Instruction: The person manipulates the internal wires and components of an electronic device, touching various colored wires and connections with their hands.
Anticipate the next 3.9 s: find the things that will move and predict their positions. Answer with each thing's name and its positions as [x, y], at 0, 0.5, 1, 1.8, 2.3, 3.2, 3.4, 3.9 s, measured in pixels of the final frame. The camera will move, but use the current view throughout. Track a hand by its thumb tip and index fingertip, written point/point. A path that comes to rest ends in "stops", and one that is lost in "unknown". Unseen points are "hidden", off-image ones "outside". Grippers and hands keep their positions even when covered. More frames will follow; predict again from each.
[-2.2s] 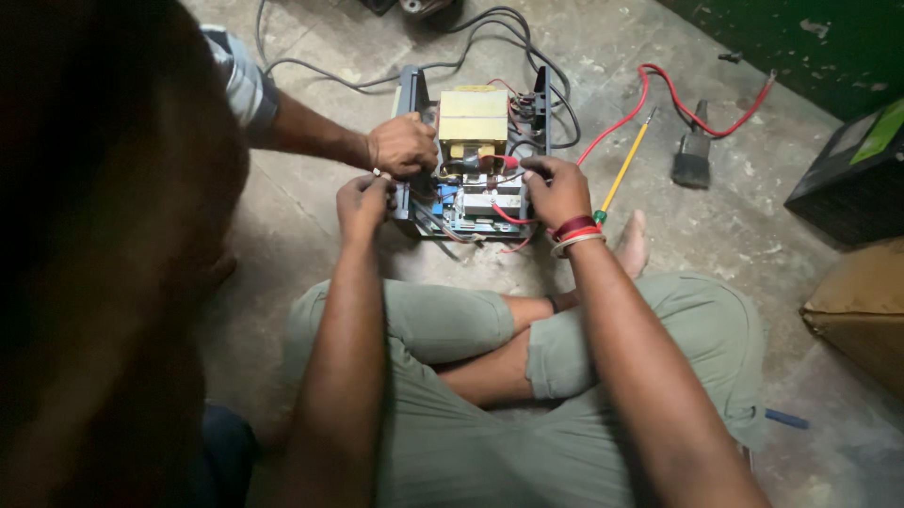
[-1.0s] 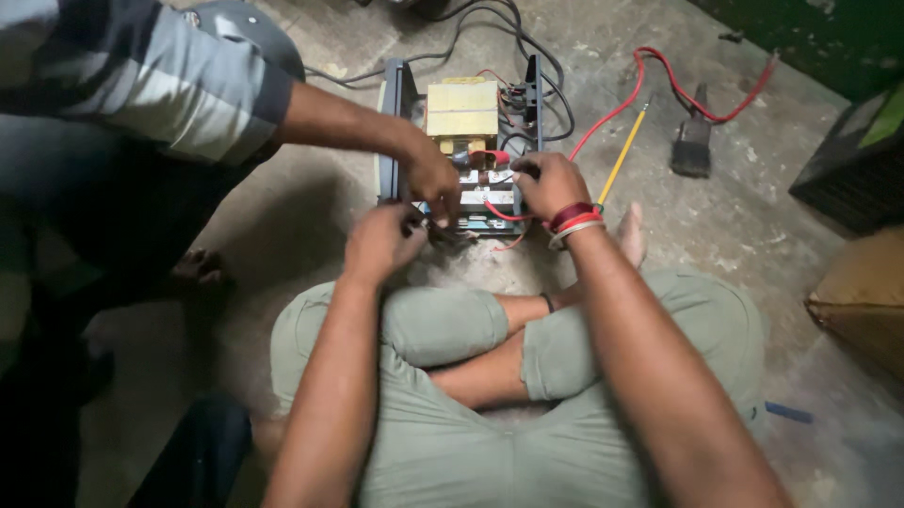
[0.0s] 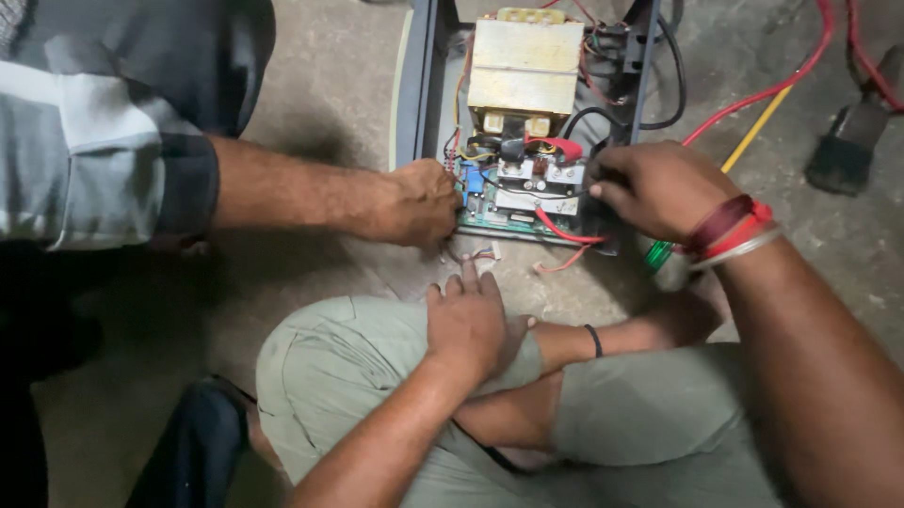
thin black wire: [558, 196] [560, 183] [562, 170] [548, 192] [546, 192] hidden hidden hidden
left hand: [530, 322]/[481, 274] [461, 263]/[447, 257] [462, 261]/[454, 250] [487, 192]/[497, 200] [520, 236]/[520, 209] [539, 221]/[542, 210] stops
right hand: [597, 191]/[601, 178] [601, 181]/[601, 165] [614, 170]/[613, 155] [596, 201]/[593, 180] [591, 199]/[582, 181] [633, 175]/[627, 158] [630, 178]/[622, 160] [604, 198]/[596, 174]

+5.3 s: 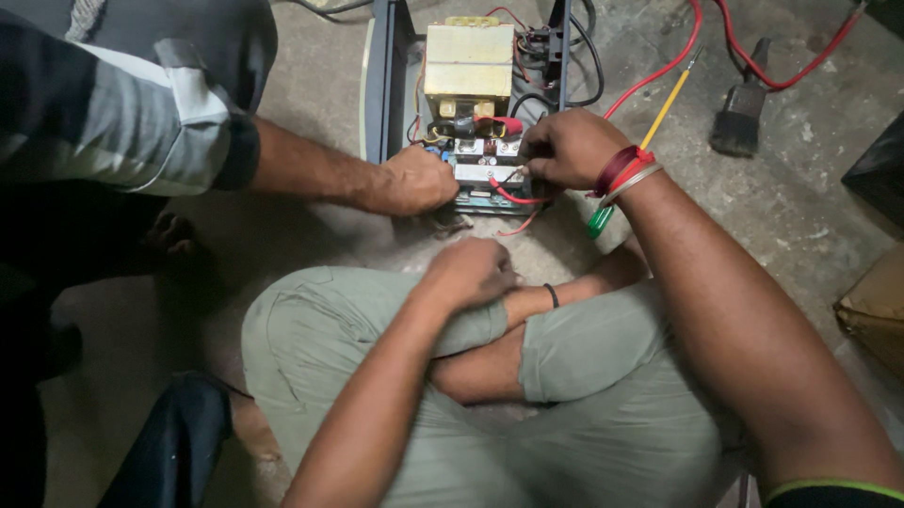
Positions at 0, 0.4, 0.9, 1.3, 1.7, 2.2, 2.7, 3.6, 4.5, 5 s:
left hand: [518, 283]/[503, 274] [569, 418]/[559, 423] [609, 490]/[565, 475] [618, 452]/[621, 497] [623, 456]/[626, 501] [623, 454]/[625, 499] [625, 456]/[626, 499] [623, 464]/[624, 505] [565, 364]/[552, 386] [528, 383]/[505, 385]

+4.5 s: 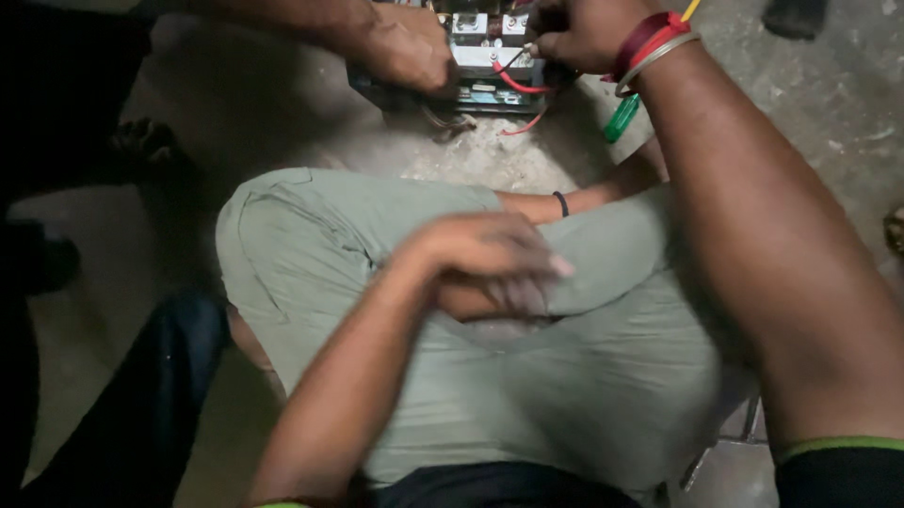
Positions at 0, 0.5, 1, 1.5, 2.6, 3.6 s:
open inverter case with transformer: [459, 28] [459, 28] [459, 28] [459, 28] [462, 1] [461, 0]
thin black wire: [513, 59] [511, 69] [446, 63] [446, 63] [476, 63] [471, 68]
left hand: [554, 262]/[540, 287] [517, 287]/[494, 291] [519, 203]/[510, 202] [497, 97]/[502, 104] [511, 95]/[497, 91] [510, 103]/[498, 96]
right hand: [540, 49]/[534, 32] [530, 62]/[528, 40] [535, 73]/[527, 55] [534, 96]/[526, 79] [530, 69]/[526, 50] [527, 71]/[527, 51]

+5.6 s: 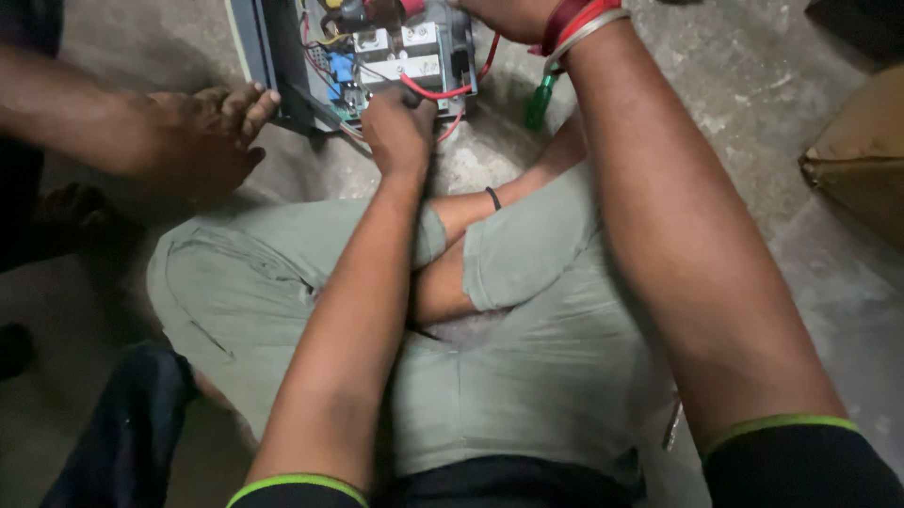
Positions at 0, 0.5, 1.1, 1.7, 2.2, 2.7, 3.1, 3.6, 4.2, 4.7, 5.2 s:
open inverter case with transformer: [364, 28] [350, 36] [329, 48] stops
grey-sleeved multicolored wire bundle: [346, 128] [347, 128] [331, 116] [350, 110] [352, 99] [348, 102] [350, 102] [342, 107] [346, 108] [349, 99] [334, 111]
left hand: [426, 98]/[415, 97] [344, 129]/[341, 112] [352, 122]/[354, 133] [346, 110]/[342, 111] [350, 101]/[347, 104] [347, 153]/[356, 120] [349, 156]/[361, 123] [351, 156]/[362, 133] [354, 158]/[366, 136] [357, 169]/[364, 134] [370, 167]/[369, 139]

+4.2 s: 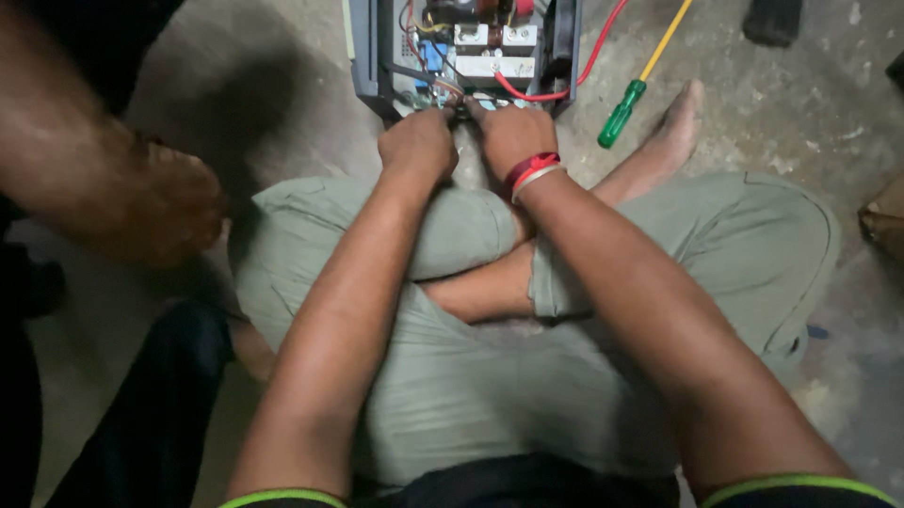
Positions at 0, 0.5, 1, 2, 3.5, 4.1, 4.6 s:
open inverter case with transformer: [463, 28] [463, 28] [463, 28] [463, 28] outside outside outside
long red cable: [609, 25] [609, 25] [609, 25] [609, 25] [609, 25] outside outside
grey-sleeved multicolored wire bundle: [441, 83] [444, 74] [440, 85] [444, 75] [432, 57] stops
left hand: [438, 134]/[450, 115] [437, 146]/[449, 113] [450, 147]/[451, 118] [438, 94]/[438, 74] [352, 4]/outside outside outside
right hand: [490, 121]/[470, 102] [486, 114]/[482, 112] [456, 98]/[464, 89] [456, 151]/[482, 89] outside outside outside

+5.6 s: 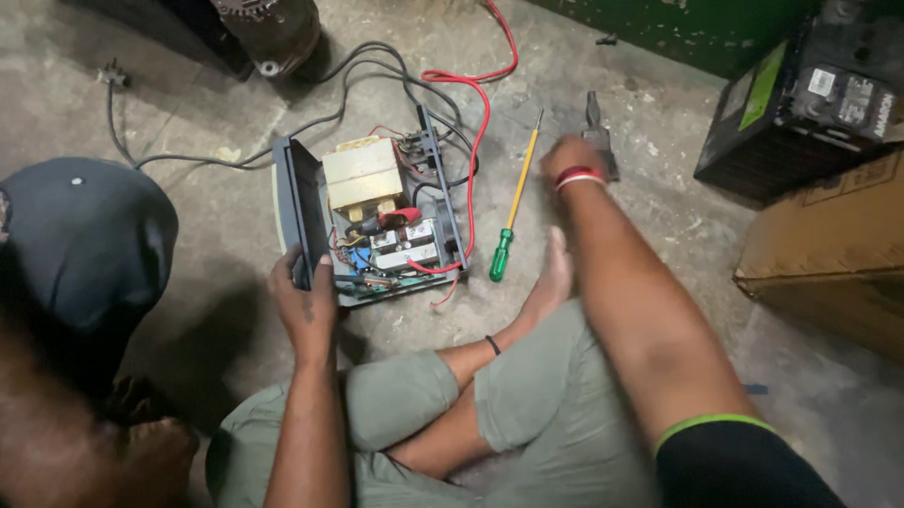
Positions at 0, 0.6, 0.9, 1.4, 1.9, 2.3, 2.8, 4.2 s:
black paintbrush: [597, 138] [584, 140] [582, 152] [574, 158] [465, 118] [365, 132] [366, 135] [552, 214]
left hand: [325, 262]/[296, 247] [329, 262]/[299, 249] [331, 263]/[302, 250] [333, 263]/[304, 249] [333, 257]/[299, 243] [328, 249]/[292, 236] [316, 248]/[284, 238] [290, 266]/[285, 256]
right hand: [554, 163]/[562, 155] [572, 158]/[603, 125] [567, 160]/[597, 135] [580, 140]/[624, 129] [473, 113]/[476, 101] [390, 124]/[390, 102] [391, 134]/[396, 114] [464, 315]/[459, 302]

